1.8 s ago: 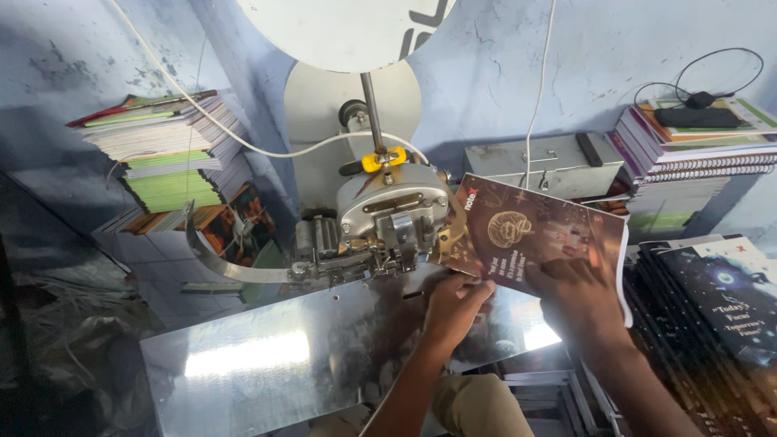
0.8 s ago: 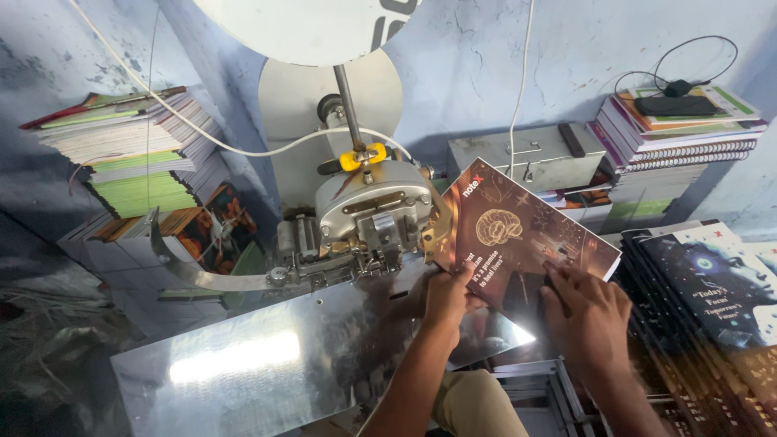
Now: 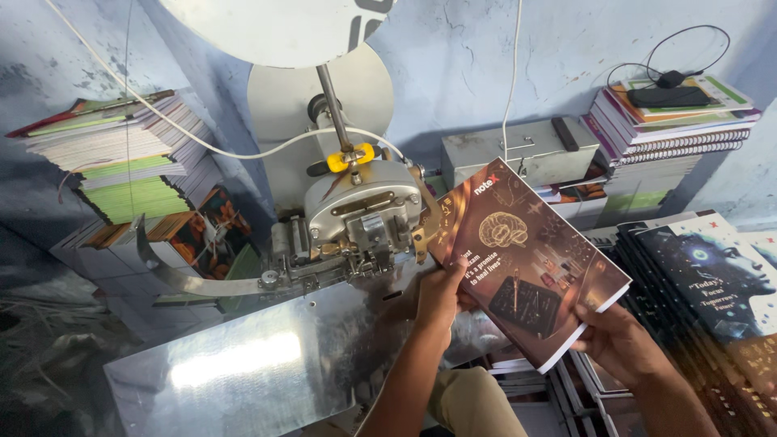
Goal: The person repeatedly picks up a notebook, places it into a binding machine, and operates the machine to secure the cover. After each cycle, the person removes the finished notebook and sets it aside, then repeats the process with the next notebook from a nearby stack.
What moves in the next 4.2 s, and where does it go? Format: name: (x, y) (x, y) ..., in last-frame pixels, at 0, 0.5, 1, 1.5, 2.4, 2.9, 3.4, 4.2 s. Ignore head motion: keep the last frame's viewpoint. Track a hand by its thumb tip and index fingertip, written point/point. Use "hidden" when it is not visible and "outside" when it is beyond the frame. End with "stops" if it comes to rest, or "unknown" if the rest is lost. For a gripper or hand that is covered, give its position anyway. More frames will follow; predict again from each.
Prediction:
brown noteX notebook: (524, 262) (560, 247) (628, 248) (613, 294) (544, 349) hidden hidden hidden
right hand: (585, 306)/(571, 299) (610, 312)/(605, 300) (661, 319)/(654, 311) (636, 350)/(632, 343) (569, 338)/(570, 352) (610, 306)/(590, 315) (593, 248)/(604, 224) (487, 259)/(486, 227)

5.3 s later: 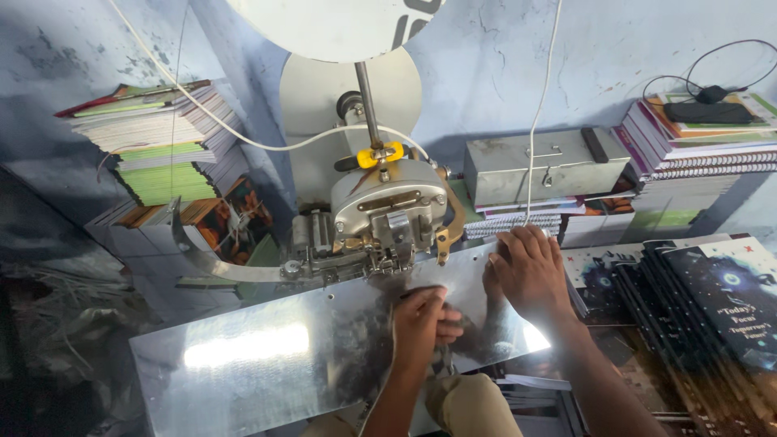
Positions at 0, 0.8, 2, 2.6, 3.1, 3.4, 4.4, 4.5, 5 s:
left hand: (439, 294)/(446, 292) (380, 305)/(383, 327) (317, 335)/(264, 313) (270, 350)/(267, 312) (270, 344)/(263, 314) (269, 345)/(257, 317) (232, 372)/(227, 339) (201, 384)/(190, 348) outside
right hand: (495, 260)/(504, 234) (495, 262)/(504, 234) (490, 266)/(499, 230) (404, 318)/(398, 294) (366, 331)/(342, 309) (327, 334)/(305, 313) (287, 340)/(266, 298) stops

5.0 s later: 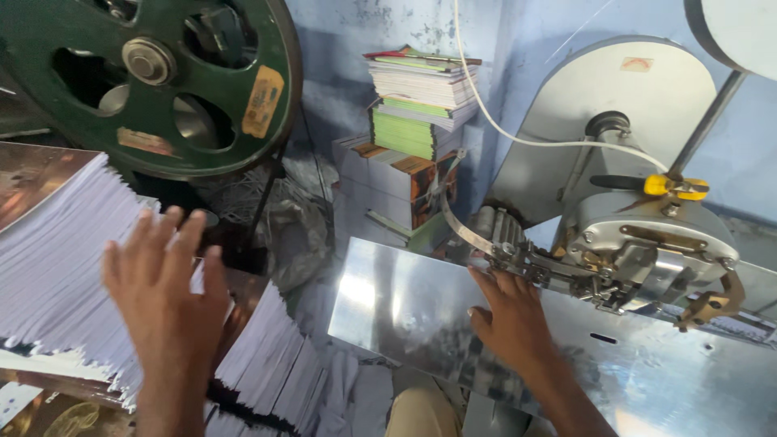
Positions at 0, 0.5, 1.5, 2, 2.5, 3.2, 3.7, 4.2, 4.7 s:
brown noteX notebook: (34, 182) (34, 182) outside outside outside outside outside (110, 249) (290, 268)
left hand: (215, 252)/(199, 223) (28, 282)/outside (9, 273)/outside (38, 308)/(33, 298) (86, 331)/(96, 293) (112, 348)/(125, 308) (152, 373)/(159, 330) (216, 364)/(208, 327) (267, 352)/(261, 327)
right hand: (474, 312)/(474, 266) (474, 311)/(476, 267) (472, 313)/(476, 269) (469, 313)/(473, 270) (350, 304)/(354, 297) (218, 264)/(206, 283) (181, 291)/(168, 285) (269, 291)/(259, 285) (388, 309)/(375, 295)

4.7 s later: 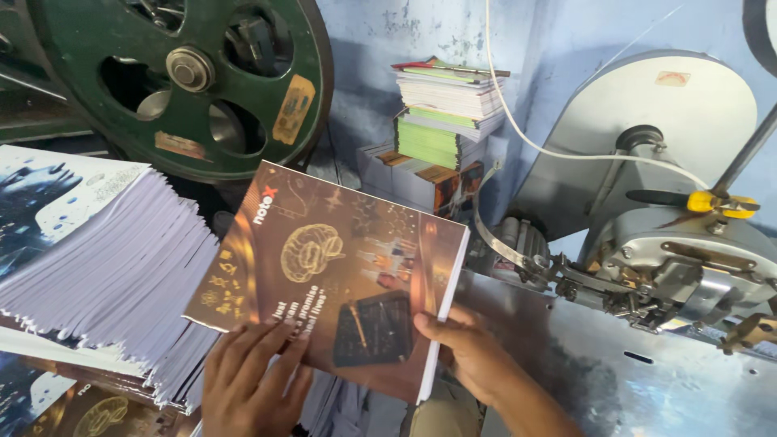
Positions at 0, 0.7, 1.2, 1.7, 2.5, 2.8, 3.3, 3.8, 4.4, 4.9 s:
brown noteX notebook: (334, 279) (446, 313) (501, 323) (515, 335) (510, 341) (508, 343) (492, 354) (468, 369) (415, 341) (384, 332)
left hand: (304, 361)/(298, 336) (417, 390)/(412, 363) (454, 355)/(453, 333) (483, 297)/(492, 252) (473, 299)/(483, 272) (439, 288)/(434, 267) (414, 315)/(418, 306) (396, 383)/(396, 363) (355, 366)/(360, 343) (322, 361)/(327, 336)
right hand: (423, 320)/(407, 305) (525, 351)/(505, 326) (574, 358)/(557, 338) (582, 372)/(563, 354) (581, 372)/(564, 360) (582, 373)/(561, 357) (571, 379)/(555, 364) (550, 368)/(536, 349) (518, 339)/(513, 299) (492, 376)/(475, 347)

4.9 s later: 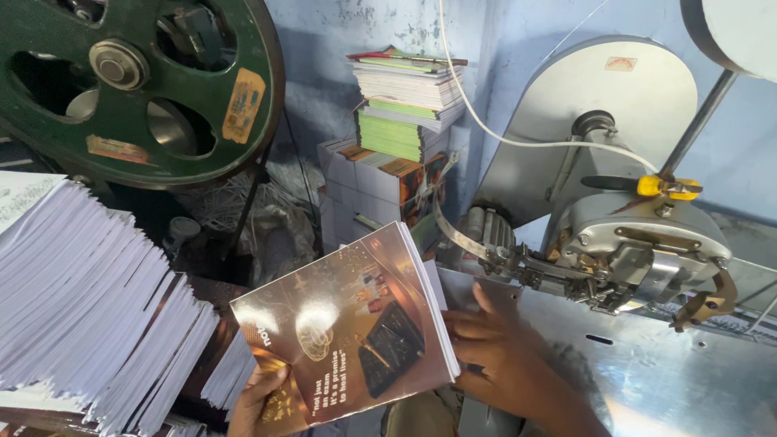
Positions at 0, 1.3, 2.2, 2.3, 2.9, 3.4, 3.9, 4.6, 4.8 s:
brown noteX notebook: (346, 337) (335, 302) (382, 300) (387, 305) (408, 318) (437, 327) (460, 339) (503, 352) (520, 357)
left hand: (283, 371)/(289, 343) (231, 305)/(219, 293) (321, 250)/(314, 230) (326, 255)/(319, 229) (344, 264)/(335, 239) (373, 274)/(372, 242) (393, 284)/(396, 253) (433, 294)/(432, 263) (446, 297)/(446, 266)
right hand: (455, 377)/(437, 349) (417, 324)/(406, 314) (459, 295)/(450, 288) (459, 289)/(456, 287) (478, 293)/(492, 321) (512, 301)/(529, 324) (540, 313)/(551, 327) (589, 326)/(601, 346) (605, 330)/(618, 352)

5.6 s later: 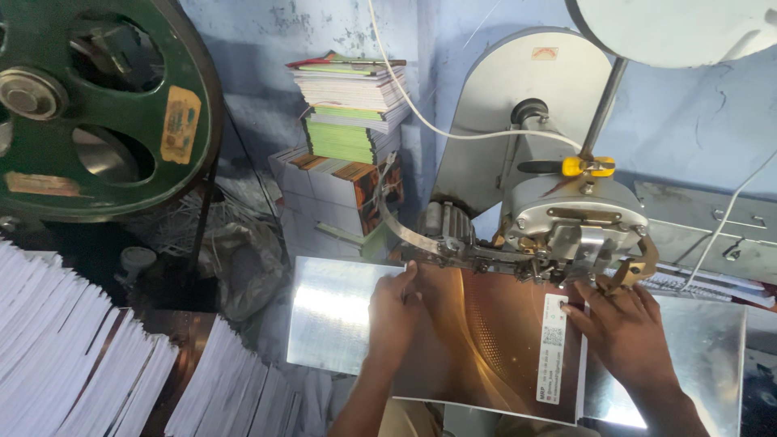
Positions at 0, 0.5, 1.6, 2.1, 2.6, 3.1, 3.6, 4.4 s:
brown noteX notebook: (489, 342) (489, 343) (514, 341) (539, 349) (553, 352) (557, 352) (557, 351) (581, 355)
left hand: (415, 294)/(412, 262) (418, 297)/(412, 264) (439, 295)/(436, 268) (461, 300)/(460, 273) (474, 302)/(476, 277) (480, 304)/(478, 277) (478, 305)/(476, 277) (499, 311)/(498, 281)
right hand: (572, 320)/(578, 286) (570, 316)/(576, 282) (582, 314)/(593, 278) (569, 316)/(577, 280) (583, 319)/(587, 281) (587, 318)/(594, 281) (588, 317)/(594, 280) (570, 318)/(573, 285)

